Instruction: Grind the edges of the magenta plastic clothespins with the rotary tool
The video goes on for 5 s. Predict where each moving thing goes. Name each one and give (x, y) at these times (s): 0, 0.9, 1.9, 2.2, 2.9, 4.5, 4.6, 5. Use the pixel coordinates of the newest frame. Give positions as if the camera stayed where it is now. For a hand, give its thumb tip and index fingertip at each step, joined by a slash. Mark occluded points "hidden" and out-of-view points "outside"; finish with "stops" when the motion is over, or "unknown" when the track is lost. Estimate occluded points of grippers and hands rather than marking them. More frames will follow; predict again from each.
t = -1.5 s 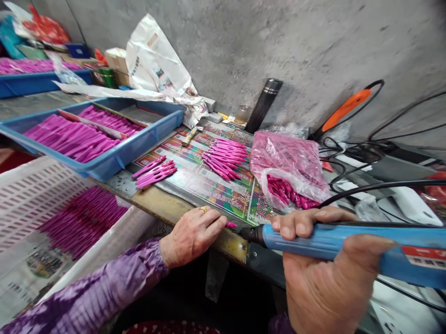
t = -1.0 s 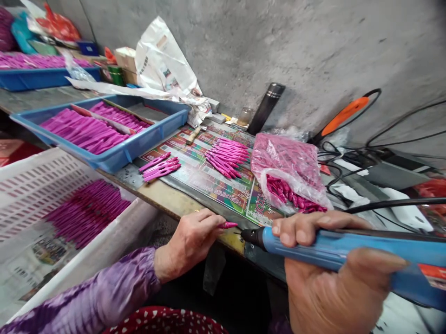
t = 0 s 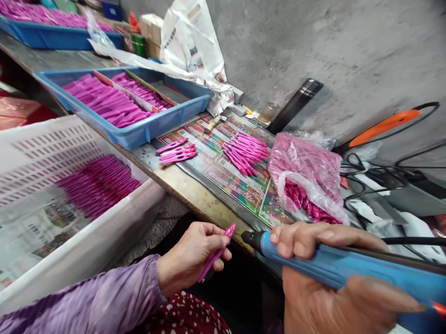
blue rotary tool: (352, 264) (330, 262) (307, 237) (316, 242) (300, 234) hidden hidden (376, 255)
magenta plastic clothespin: (218, 250) (225, 242) (228, 237) (229, 235) (230, 235) hidden hidden hidden
left hand: (237, 241)/(226, 242) (240, 239)/(228, 243) (238, 239)/(229, 244) (239, 238)/(229, 243) (231, 240)/(230, 244) (187, 157)/(185, 160) (191, 156)/(190, 159) (231, 166)/(231, 169)
right hand: (423, 293)/(324, 245) (394, 273)/(321, 249) (336, 231)/(294, 228) (373, 253)/(300, 232) (301, 233)/(280, 216) unknown

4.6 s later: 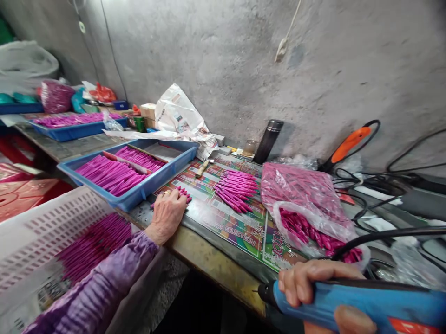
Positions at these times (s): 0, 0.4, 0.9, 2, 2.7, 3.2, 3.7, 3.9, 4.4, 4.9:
blue rotary tool: hidden (364, 300) (380, 303) (354, 250) (352, 250) (349, 266) (349, 269) (349, 270) (372, 275) (389, 270)
magenta plastic clothespin: hidden hidden hidden (230, 224) (227, 232) (243, 258) (244, 259) stops
left hand: (186, 204)/(186, 206) (226, 206)/(227, 209) (228, 208)/(229, 210) (226, 224)/(228, 226) (232, 234)/(237, 234) (240, 253)/(237, 266) (241, 256)/(242, 261) (241, 256)/(245, 259) (241, 257)/(243, 264) (244, 259)/(244, 262)

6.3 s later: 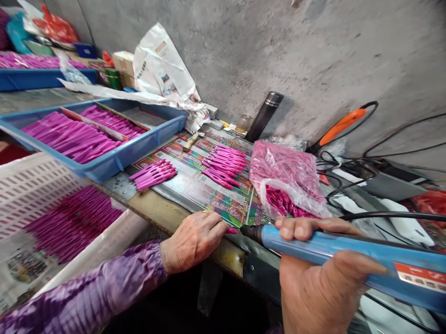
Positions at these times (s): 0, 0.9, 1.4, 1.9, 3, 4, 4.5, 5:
blue rotary tool: (352, 249) (348, 254) (351, 257) (352, 257) (350, 259) (348, 260) (349, 260) (361, 263)
right hand: (396, 269)/(322, 228) (440, 295)/(329, 235) outside/(334, 238) outside/(335, 239) outside/(333, 241) outside/(334, 242) (431, 293)/(330, 242) outside/(337, 242)

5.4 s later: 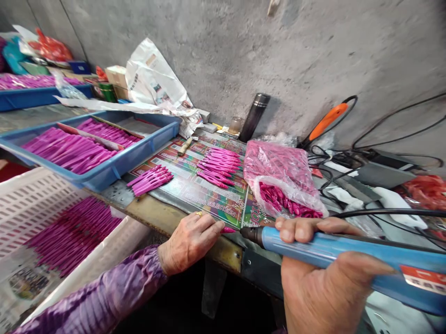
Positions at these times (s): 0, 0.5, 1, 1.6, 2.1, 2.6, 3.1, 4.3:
blue rotary tool: (348, 250) (350, 254) (351, 256) (336, 273) (302, 270) (290, 275) (276, 275) (242, 278)
magenta plastic clothespin: (226, 230) (225, 229) (222, 230) (204, 255) (201, 263) (197, 279) (204, 270) (210, 257)
left hand: (219, 230)/(226, 227) (218, 229)/(222, 231) (219, 232)/(222, 232) (217, 256)/(212, 262) (216, 262)/(210, 267) (217, 262)/(208, 269) (219, 258)/(211, 265) (219, 259)/(212, 265)
right hand: (411, 271)/(321, 231) (399, 277)/(318, 233) (409, 276)/(322, 235) unknown

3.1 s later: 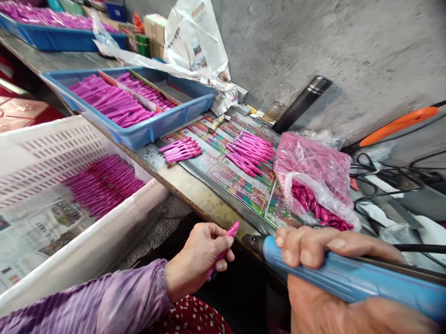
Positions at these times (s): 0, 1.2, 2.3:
blue rotary tool: (355, 278) (316, 270) (307, 248)
magenta plastic clothespin: (224, 246) (229, 236) (231, 237)

